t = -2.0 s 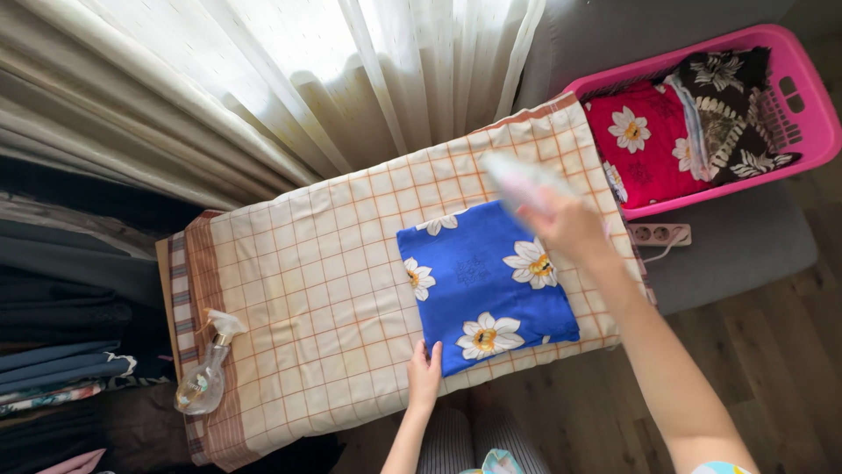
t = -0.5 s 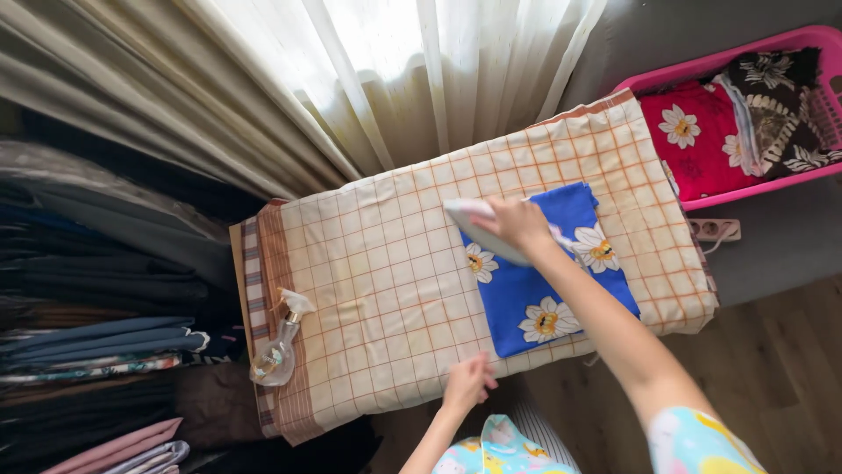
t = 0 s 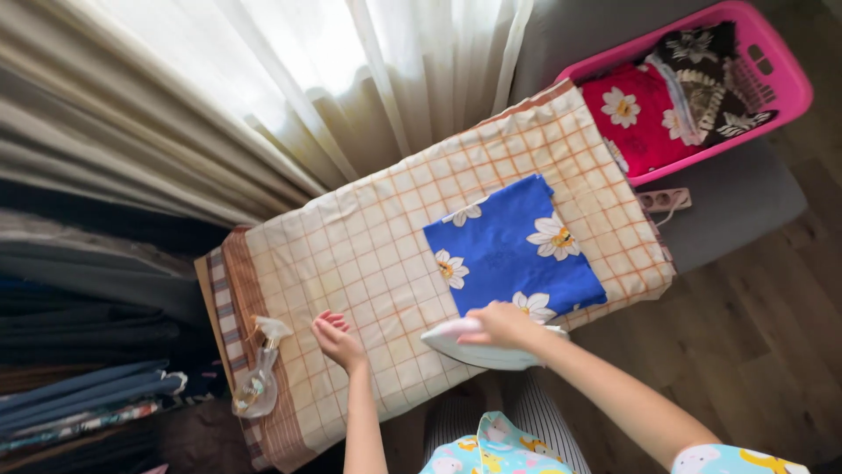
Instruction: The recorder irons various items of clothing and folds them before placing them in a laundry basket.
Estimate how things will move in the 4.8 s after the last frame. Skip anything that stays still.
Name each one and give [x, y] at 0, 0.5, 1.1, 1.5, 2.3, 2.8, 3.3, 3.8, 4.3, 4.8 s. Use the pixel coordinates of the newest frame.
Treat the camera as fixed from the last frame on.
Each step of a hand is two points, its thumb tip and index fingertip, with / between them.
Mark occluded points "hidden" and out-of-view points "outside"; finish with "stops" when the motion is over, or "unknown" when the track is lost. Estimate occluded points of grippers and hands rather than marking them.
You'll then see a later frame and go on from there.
white and pink iron: [480, 342] [595, 233] [612, 205] [617, 197] [505, 193] [534, 191] [610, 122] [622, 144] stops
blue floral garment: [513, 257] [517, 259] [419, 226] [459, 238] [464, 244] [468, 241] [468, 245] [467, 248] [470, 257] [617, 344]
left hand: [327, 316]/[339, 310] [484, 275]/[471, 253] [478, 226]/[486, 166] [531, 287]/[527, 251] [405, 263]/[393, 256] [406, 269]/[395, 256] [397, 281]/[392, 294] [471, 294]/[452, 301] [476, 300]/[444, 278] [565, 356]/[550, 309]
right hand: [462, 338]/[476, 322] [583, 216]/[602, 221] [590, 192]/[609, 192] [590, 182]/[606, 184] [491, 189]/[511, 184] [523, 176]/[546, 177] [604, 147]/[616, 131] [588, 189]/[607, 176] [496, 219]/[497, 202] [652, 310]/[627, 296]

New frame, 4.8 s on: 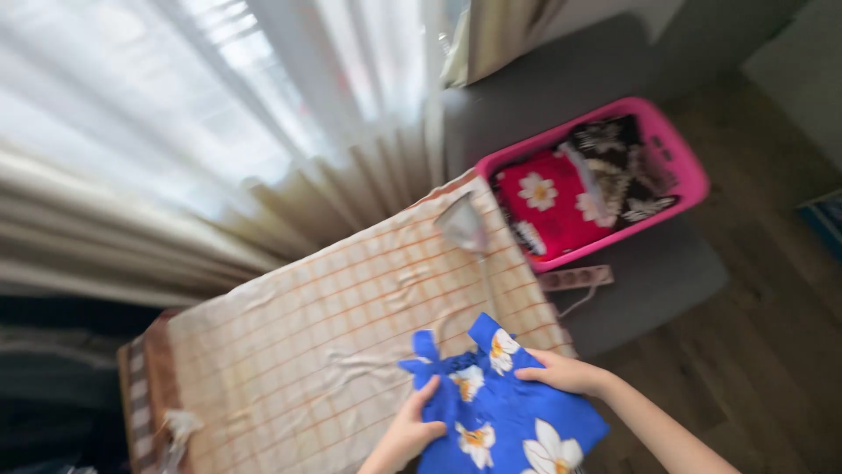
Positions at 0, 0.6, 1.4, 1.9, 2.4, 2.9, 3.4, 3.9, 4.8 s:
blue floral garment: [503, 408] [627, 236] [631, 169] stops
red floral garment: [547, 203] [547, 203] [535, 216] [599, 165] [693, 211] [581, 332] [415, 429] [221, 405] [304, 336]
left hand: [441, 426]/[434, 376] [596, 254]/[597, 200] [546, 259]/[548, 248] [615, 156]/[618, 143] [681, 181]/[658, 180] [555, 276]/[541, 249] [317, 378]/[313, 349] outside outside/[45, 325]
right hand: [518, 374]/[504, 360] [675, 222]/[669, 204] [637, 269]/[628, 235] [630, 216]/[647, 187] [703, 121]/[710, 101] [624, 327]/[624, 292] [372, 389]/[348, 360] [402, 326]/[390, 319] [460, 132]/[427, 148]

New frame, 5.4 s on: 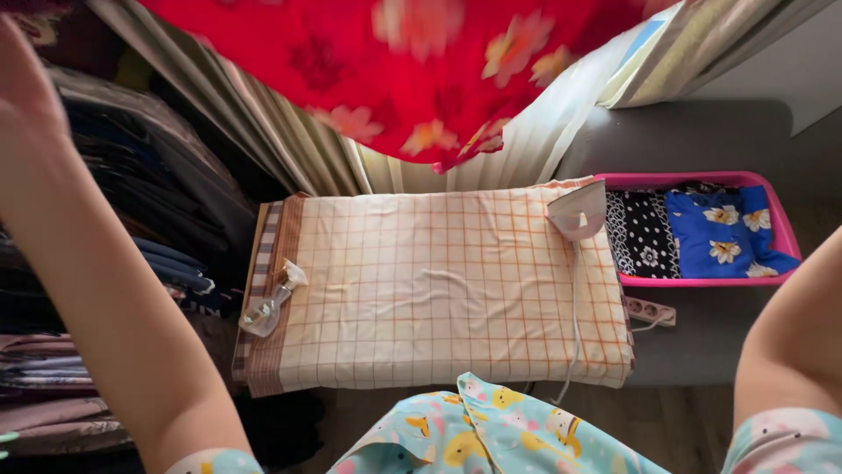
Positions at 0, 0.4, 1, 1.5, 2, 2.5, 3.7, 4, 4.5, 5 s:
red floral garment: [440, 156] [451, 114] [462, 291] [452, 280] [455, 276] [452, 283] [457, 218] [452, 162] [440, 71] [466, 208]

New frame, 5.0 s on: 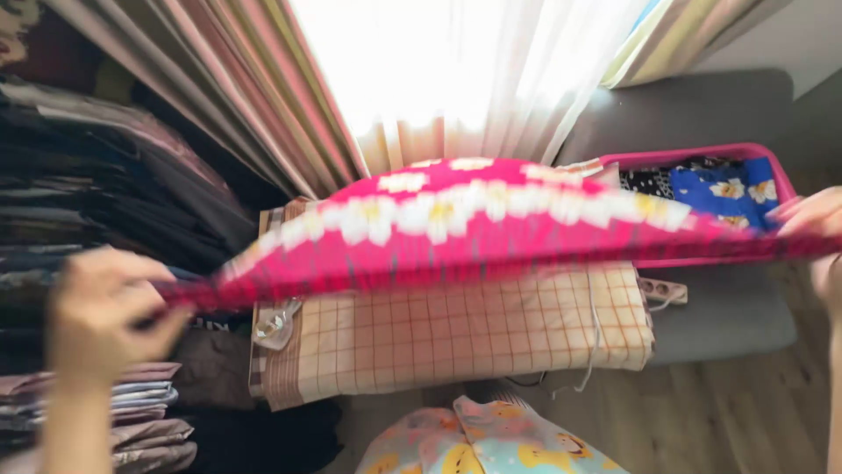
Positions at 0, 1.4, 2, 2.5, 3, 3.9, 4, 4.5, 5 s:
red floral garment: [460, 224] [460, 281] [459, 263] [459, 263] [466, 278] [468, 240] [463, 247] [463, 273] [461, 272]
clear spray bottle: [276, 323] [296, 293] [308, 300] [288, 306] [273, 311] stops
left hand: [190, 296]/[155, 300] [302, 312]/[280, 287] [324, 299]/[311, 272] [337, 295]/[309, 273] [365, 363]/[358, 370] [260, 305]/[270, 294] [281, 320]/[290, 310] [330, 358]/[331, 358] [360, 276]/[343, 279]
right hand: [801, 209]/[771, 231] [582, 310]/[598, 294] [649, 343]/[668, 329] [587, 306]/[598, 301] [598, 369]/[602, 372] [669, 253]/[653, 247] [642, 281]/[631, 274] [602, 325]/[606, 319] [574, 244]/[598, 240]

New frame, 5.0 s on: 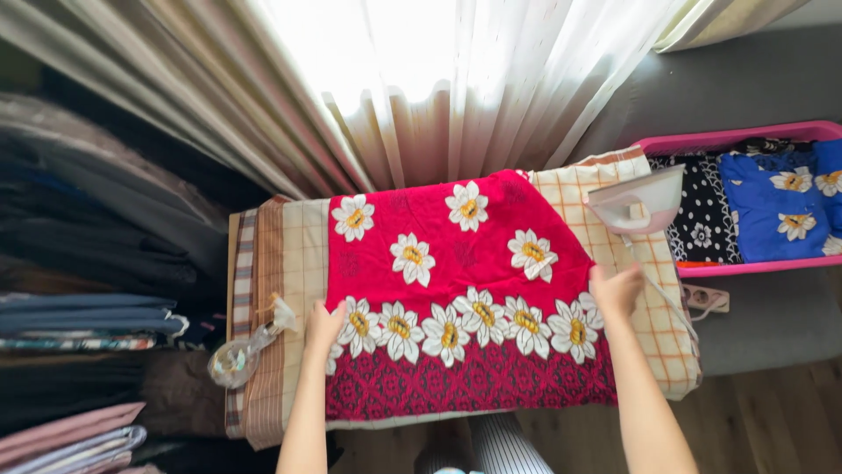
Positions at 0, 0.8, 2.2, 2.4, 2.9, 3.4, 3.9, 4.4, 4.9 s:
white and pink iron: [638, 201] [638, 201] [638, 201] [638, 201] [638, 201] [638, 201] [642, 179] [469, 356] [465, 211]
red floral garment: [463, 300] [452, 285] [473, 285] stops
clear spray bottle: [246, 350] [246, 350] [372, 366] [389, 374] [368, 385] [294, 358] [286, 309] [252, 309] [252, 309]
left hand: [345, 302]/[327, 303] [332, 211]/[335, 220] [415, 334]/[397, 343] [436, 345]/[421, 354] [418, 357]/[408, 360] [325, 316]/[324, 321] [329, 276]/[300, 263] [334, 276]/[320, 273] [338, 288]/[334, 293]
right hand: [596, 268]/[625, 264] [562, 151]/[563, 152] [594, 328]/[613, 307] [600, 333]/[612, 313] [616, 332]/[610, 319] [626, 321]/[620, 312] [642, 187]/[670, 177] [465, 394]/[460, 366] [454, 210]/[468, 202]

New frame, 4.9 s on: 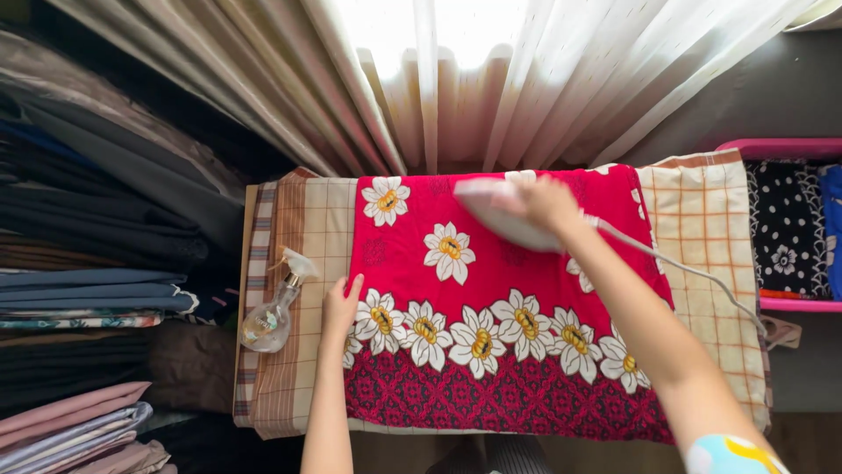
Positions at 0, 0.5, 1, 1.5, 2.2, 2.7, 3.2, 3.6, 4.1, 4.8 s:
white and pink iron: [510, 213] [478, 316] [436, 308] [402, 209] [389, 302] [377, 207] [386, 380] [427, 276] [471, 217] [633, 313]
left hand: [358, 277]/[352, 282] [342, 293]/[352, 301] [331, 320]/[341, 330] [342, 342]/[338, 354] [336, 364]/[333, 369] [333, 368]/[328, 368] [298, 334]/[297, 330] [337, 291]/[330, 292] [335, 296]/[325, 297] [331, 295]/[323, 299]
right hand: [495, 209]/[510, 200] [479, 327]/[473, 316] [431, 319]/[450, 305] [398, 200]/[411, 186] [385, 315]/[386, 293] [364, 193]/[386, 180] [374, 408]/[394, 384] [416, 276]/[441, 268] [462, 216]/[490, 207] [626, 307]/[644, 311]

